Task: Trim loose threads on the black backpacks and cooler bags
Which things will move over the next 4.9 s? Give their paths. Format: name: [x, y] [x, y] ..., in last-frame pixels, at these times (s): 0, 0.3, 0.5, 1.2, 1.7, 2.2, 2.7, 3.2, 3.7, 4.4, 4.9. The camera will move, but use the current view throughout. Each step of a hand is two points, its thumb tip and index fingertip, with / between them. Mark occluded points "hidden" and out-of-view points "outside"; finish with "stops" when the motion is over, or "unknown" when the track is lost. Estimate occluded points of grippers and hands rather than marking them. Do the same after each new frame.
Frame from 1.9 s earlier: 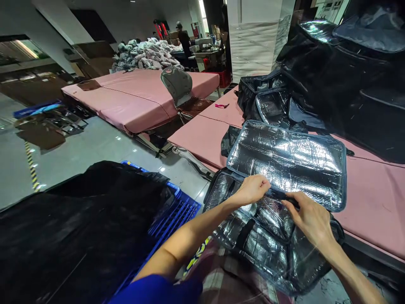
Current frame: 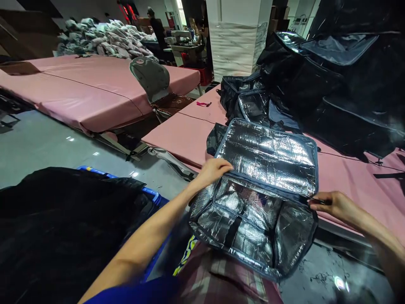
black camouflage cooler backpack with silver lining: [261, 194] [259, 194] [257, 193] [251, 197] [251, 197] [249, 195] [251, 195] stops
small black thread snips: [318, 201] [279, 183] [265, 181] [275, 169] [270, 170] [251, 166] [258, 163] [276, 170] [268, 172] stops
left hand: [232, 167]/[232, 170] [221, 167]/[215, 165] [221, 164]/[214, 155] [242, 164]/[241, 165] [237, 163]/[238, 164] [238, 162]/[239, 164] [238, 163]/[238, 163] [256, 170]/[256, 171] stops
right hand: [306, 205]/[308, 206] [283, 184]/[272, 179] [279, 185]/[263, 178] [265, 174]/[267, 175] [261, 173]/[263, 167] [259, 166]/[252, 162] [257, 166]/[256, 161] [268, 173]/[273, 179] [278, 173]/[271, 169] stops

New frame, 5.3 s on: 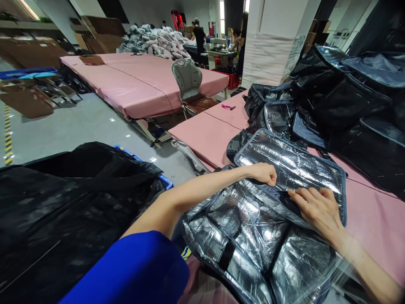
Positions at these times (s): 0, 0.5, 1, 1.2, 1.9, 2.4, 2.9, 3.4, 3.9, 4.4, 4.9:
small black thread snips: [287, 193] [284, 190] [294, 195] [294, 196] [303, 207] [294, 208] [279, 221] [296, 197] [283, 195] stops
left hand: [272, 184]/[271, 186] [272, 185]/[271, 187] [277, 187]/[279, 186] [282, 189]/[277, 193] [276, 187]/[275, 186] [266, 195]/[266, 195] [265, 188]/[261, 202] [267, 190]/[264, 201] [266, 190]/[263, 202] [266, 191]/[262, 202] [274, 195]/[273, 193]
right hand: [299, 195]/[289, 191] [290, 190]/[285, 187] [305, 198]/[297, 192] [308, 198]/[297, 192] [304, 205]/[300, 196] [302, 205]/[293, 202] [293, 217]/[280, 210] [292, 200]/[293, 190] [292, 195]/[287, 193] [286, 199]/[283, 195] [286, 199]/[284, 195]

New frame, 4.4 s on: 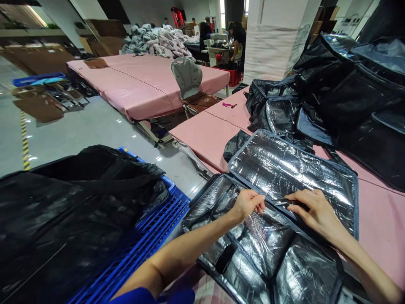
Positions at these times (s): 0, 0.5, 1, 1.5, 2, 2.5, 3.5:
black camouflage cooler backpack with silver lining: [272, 220] [273, 218] [273, 220] [273, 220] [275, 216] [271, 213] [266, 205]
small black thread snips: [286, 201] [287, 201] [303, 211] [291, 209] [281, 202] [274, 189] [262, 181]
left hand: [266, 196]/[263, 208] [276, 201]/[274, 198] [276, 199]/[273, 204] [276, 200]/[274, 202] [273, 199]/[272, 202] [237, 166]/[233, 165] [235, 167]/[232, 163]
right hand: [288, 205]/[286, 201] [289, 205]/[287, 200] [301, 215]/[301, 206] [294, 212]/[293, 209] [284, 204]/[284, 203] [275, 192]/[276, 188] [261, 183]/[261, 182]

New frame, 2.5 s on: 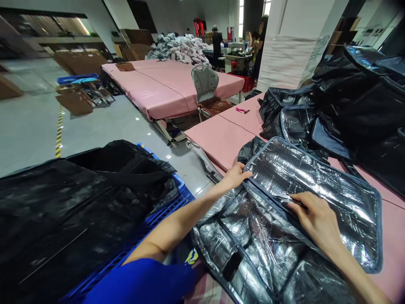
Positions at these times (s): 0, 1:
black camouflage cooler backpack with silver lining: [285, 224] [280, 215]
small black thread snips: [290, 199] [277, 190]
right hand: [291, 203]/[291, 199] [276, 192]/[276, 190]

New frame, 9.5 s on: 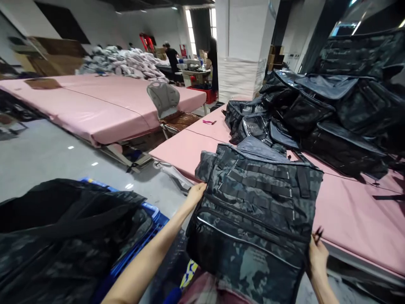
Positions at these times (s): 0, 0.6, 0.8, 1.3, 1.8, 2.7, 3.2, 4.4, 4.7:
black camouflage cooler backpack with silver lining: [254, 220] [256, 210] [259, 207] [263, 205] [263, 206] [264, 204] [263, 202] [263, 208] [262, 207]
small black thread snips: [318, 236] [333, 207] [334, 206] [315, 199] [314, 197] [342, 179] [335, 187] [321, 191] [333, 186]
left hand: [206, 182]/[208, 185] [304, 202]/[300, 186] [302, 197]/[299, 186] [303, 190]/[298, 192] [300, 193]/[298, 196] [309, 181]/[316, 175] [315, 178]/[318, 176] [299, 194]/[300, 192] [309, 198]/[306, 193]
right hand: [310, 229]/[308, 232] [320, 208]/[328, 196] [331, 209]/[332, 202] [323, 206]/[322, 199] [325, 204]/[321, 199] [330, 177]/[329, 186] [333, 189]/[331, 185] [311, 191]/[308, 190] [321, 187]/[318, 194]

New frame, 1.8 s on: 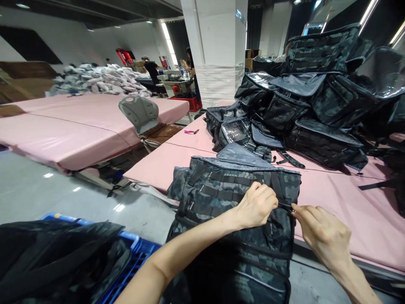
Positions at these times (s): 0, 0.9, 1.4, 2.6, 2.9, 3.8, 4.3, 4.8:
black camouflage cooler backpack with silver lining: [235, 226] [235, 224] [233, 222] [236, 228] [234, 228] [236, 230] [240, 223] [228, 214]
small black thread snips: [289, 207] [312, 184] [308, 193] [295, 199] [306, 193] [300, 198] hidden hidden
left hand: [274, 205]/[272, 208] [281, 190]/[287, 183] [287, 186]/[290, 183] [273, 205]/[275, 204] [282, 210]/[281, 204] [275, 198]/[279, 194] [276, 211]/[294, 206] [192, 186]/[191, 176]
right hand: [300, 214]/[296, 209] [300, 184]/[302, 193] [306, 196]/[306, 190] [285, 201]/[284, 198] [293, 196]/[292, 203] [299, 203]/[298, 199] unknown

